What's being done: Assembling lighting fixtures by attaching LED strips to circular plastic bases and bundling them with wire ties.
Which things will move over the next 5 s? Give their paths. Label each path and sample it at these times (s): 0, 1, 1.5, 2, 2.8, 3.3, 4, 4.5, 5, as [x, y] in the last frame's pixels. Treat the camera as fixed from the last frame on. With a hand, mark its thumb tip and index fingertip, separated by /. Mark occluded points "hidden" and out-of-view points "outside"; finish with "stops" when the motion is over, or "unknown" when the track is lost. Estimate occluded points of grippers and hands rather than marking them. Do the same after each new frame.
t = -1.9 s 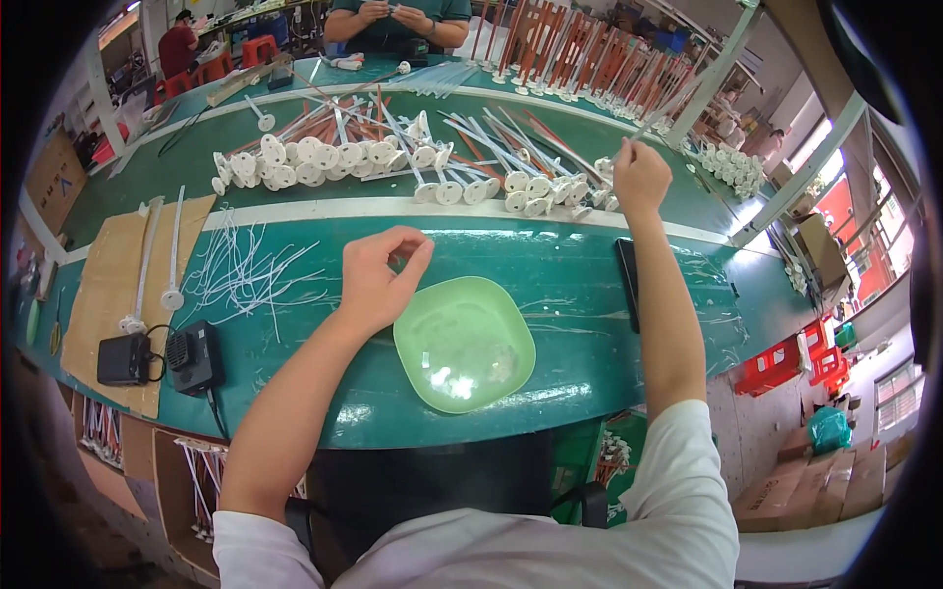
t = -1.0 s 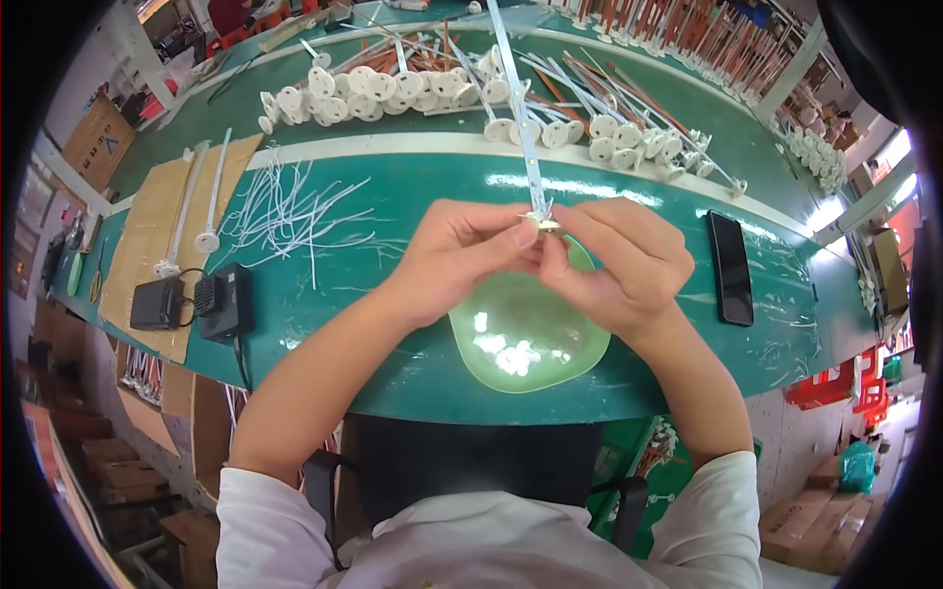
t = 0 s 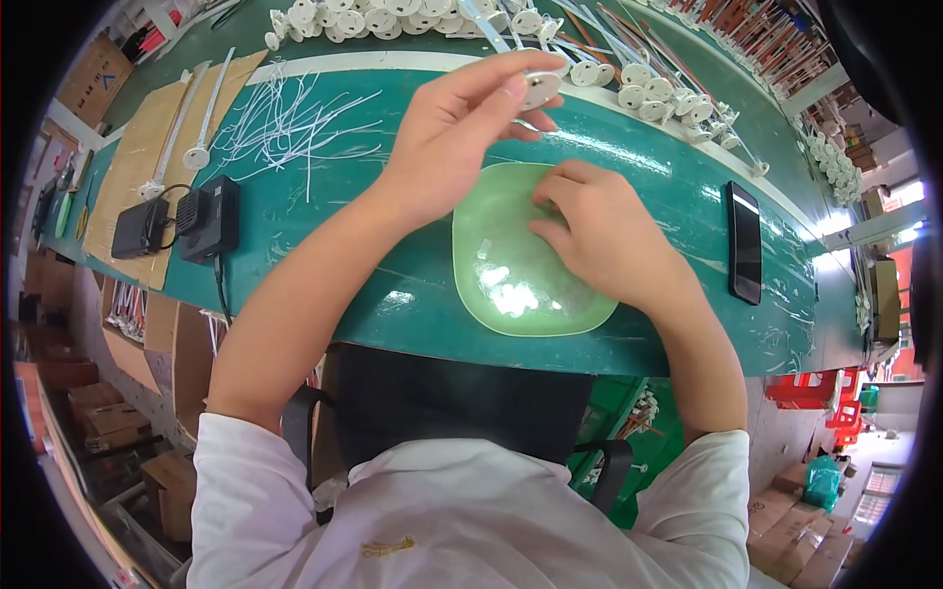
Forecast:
copper-backed LED strip with round white base: [497, 41] [468, 23] [461, 65] [412, 89] [348, 50] [156, 108] [187, 113] stops
LED strip with round white base: hidden hidden hidden hidden hidden hidden hidden [735, 124] [693, 52]
left hand: [520, 80]/[556, 57] [544, 137]/[545, 55] [549, 137]/[568, 59] [546, 150]/[565, 83] [523, 99]/[532, 51] [186, 155]/[184, 139] [510, 107]/[515, 114] [510, 100]/[521, 120] [615, 195]/[638, 138]
right hand: [551, 219]/[551, 201] [573, 159]/[579, 132] [615, 150]/[615, 138] [601, 157]/[608, 147] [590, 156]/[601, 140] [577, 157]/[613, 182] [744, 138]/[755, 143] [747, 134]/[747, 126] [681, 73]/[676, 74]

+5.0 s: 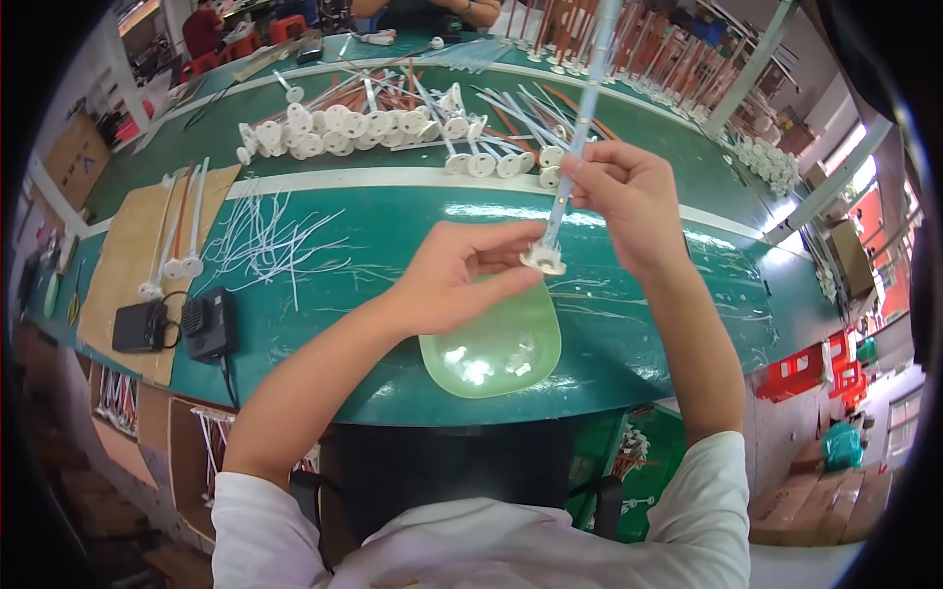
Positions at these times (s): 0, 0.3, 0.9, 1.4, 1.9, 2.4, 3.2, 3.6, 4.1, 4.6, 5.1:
LED strip with round white base: [579, 140] [527, 135] [492, 141] [476, 115] [377, 151] [412, 159] [423, 157] [426, 155] [426, 155] [428, 159] [372, 181]
left hand: [533, 277]/[547, 225] [508, 260]/[524, 228] [484, 241]/[507, 234] [466, 226]/[476, 196] [466, 231]/[475, 213] [476, 236]/[484, 227] [479, 253]/[475, 233] [483, 250]/[474, 233] [484, 258]/[480, 241] [477, 254]/[475, 242] [467, 237]/[475, 172]
right hand: [572, 162]/[571, 161] [541, 180]/[543, 166] [509, 252]/[503, 238] [506, 260]/[508, 237] [488, 361]/[479, 354] [486, 308]/[485, 295] [498, 253]/[493, 247] [506, 260]/[492, 236] [508, 254]/[502, 244] [505, 252]/[502, 243] [524, 238]/[524, 232]

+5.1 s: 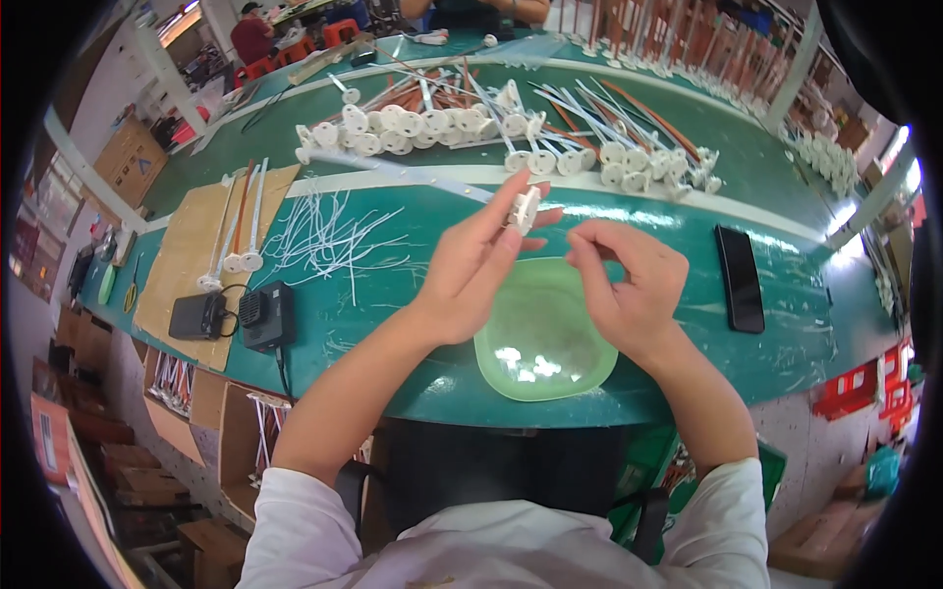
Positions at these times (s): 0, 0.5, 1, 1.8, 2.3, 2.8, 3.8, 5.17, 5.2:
LED strip with round white base: [427, 178] [417, 221] [401, 188] [222, 250] stops
LED strip with round white base: hidden hidden hidden hidden hidden hidden [519, 154] [474, 170] [476, 171]
left hand: [526, 235]/[533, 168] [538, 260]/[549, 200] [544, 236]/[548, 187] [231, 187]/[226, 172] [516, 197]/[507, 202] [512, 201]/[507, 209] [560, 273]/[580, 231] [547, 231]/[547, 212] [547, 231]/[547, 212]
right hand: [585, 236]/[585, 230] [570, 256]/[571, 248] [570, 244]/[570, 231] [577, 238]/[585, 248] [592, 233]/[599, 245] [576, 203]/[573, 196] [579, 269]/[565, 252] [565, 291]/[556, 279] [565, 287]/[554, 271]

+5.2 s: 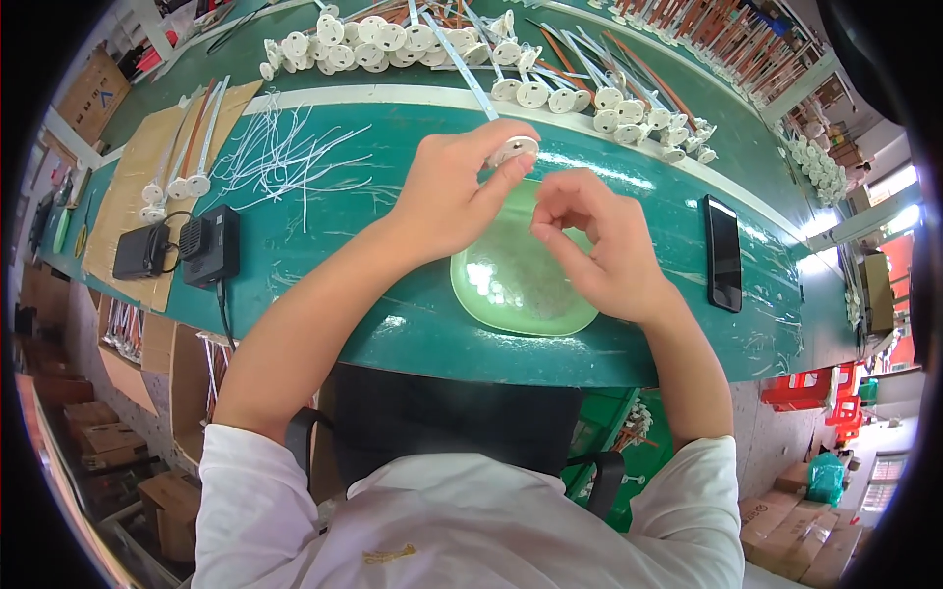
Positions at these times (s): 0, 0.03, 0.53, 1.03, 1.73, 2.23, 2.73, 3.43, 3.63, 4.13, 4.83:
LED strip with round white base: [467, 77] [470, 77] [497, 80] [451, 72] [408, 109] [450, 120] [208, 36] [168, 158] stops
LED strip with round white base: hidden hidden hidden hidden hidden hidden hidden hidden [619, 85] [506, 71] [512, 106]
left hand: [537, 161]/[538, 142] [537, 162]/[539, 142] [558, 194]/[584, 109] [558, 185]/[580, 111] [564, 204]/[587, 145] [560, 184]/[575, 133] [278, 78]/[280, 66] [509, 130]/[497, 108] [514, 162]/[513, 144] [534, 179]/[546, 104] [524, 205]/[565, 161]
right hand: [548, 232]/[540, 216] [549, 226]/[539, 207] [589, 205]/[596, 187] [581, 205]/[588, 194] [594, 201]/[600, 191] [587, 193]/[599, 179] [599, 192]/[601, 178] [623, 102]/[607, 83] [619, 109]/[610, 100] [564, 170]/[568, 156] [556, 197]/[563, 187]

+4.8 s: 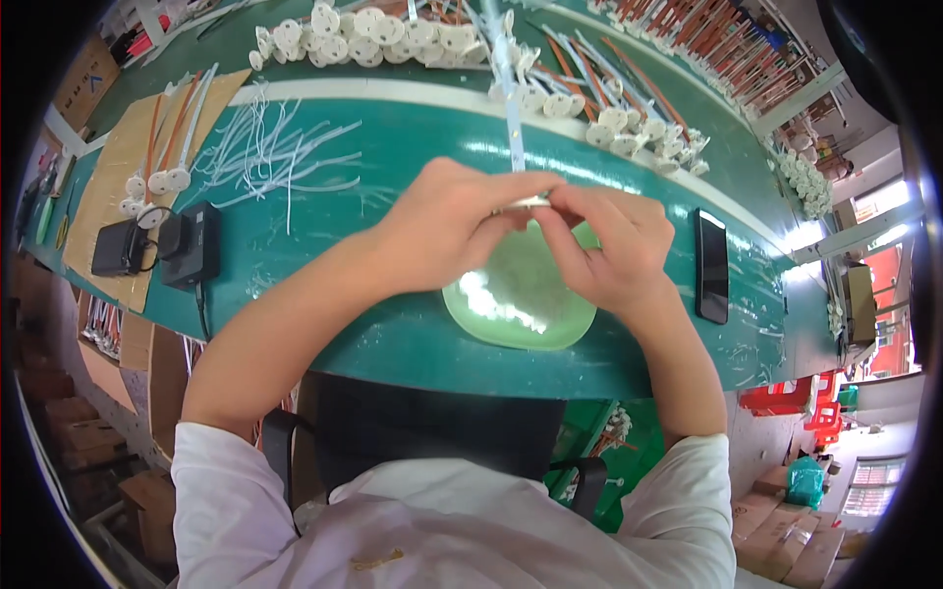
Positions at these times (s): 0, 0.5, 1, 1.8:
LED strip with round white base: [511, 110] [490, 116] [484, 115] [479, 108]
left hand: [517, 213]/[563, 171] [528, 205]/[545, 181] [532, 206]/[544, 177] [535, 209]/[532, 166]
right hand: [550, 207]/[560, 197] [562, 284]/[560, 264] [551, 250]/[549, 244] [553, 209]/[548, 185]

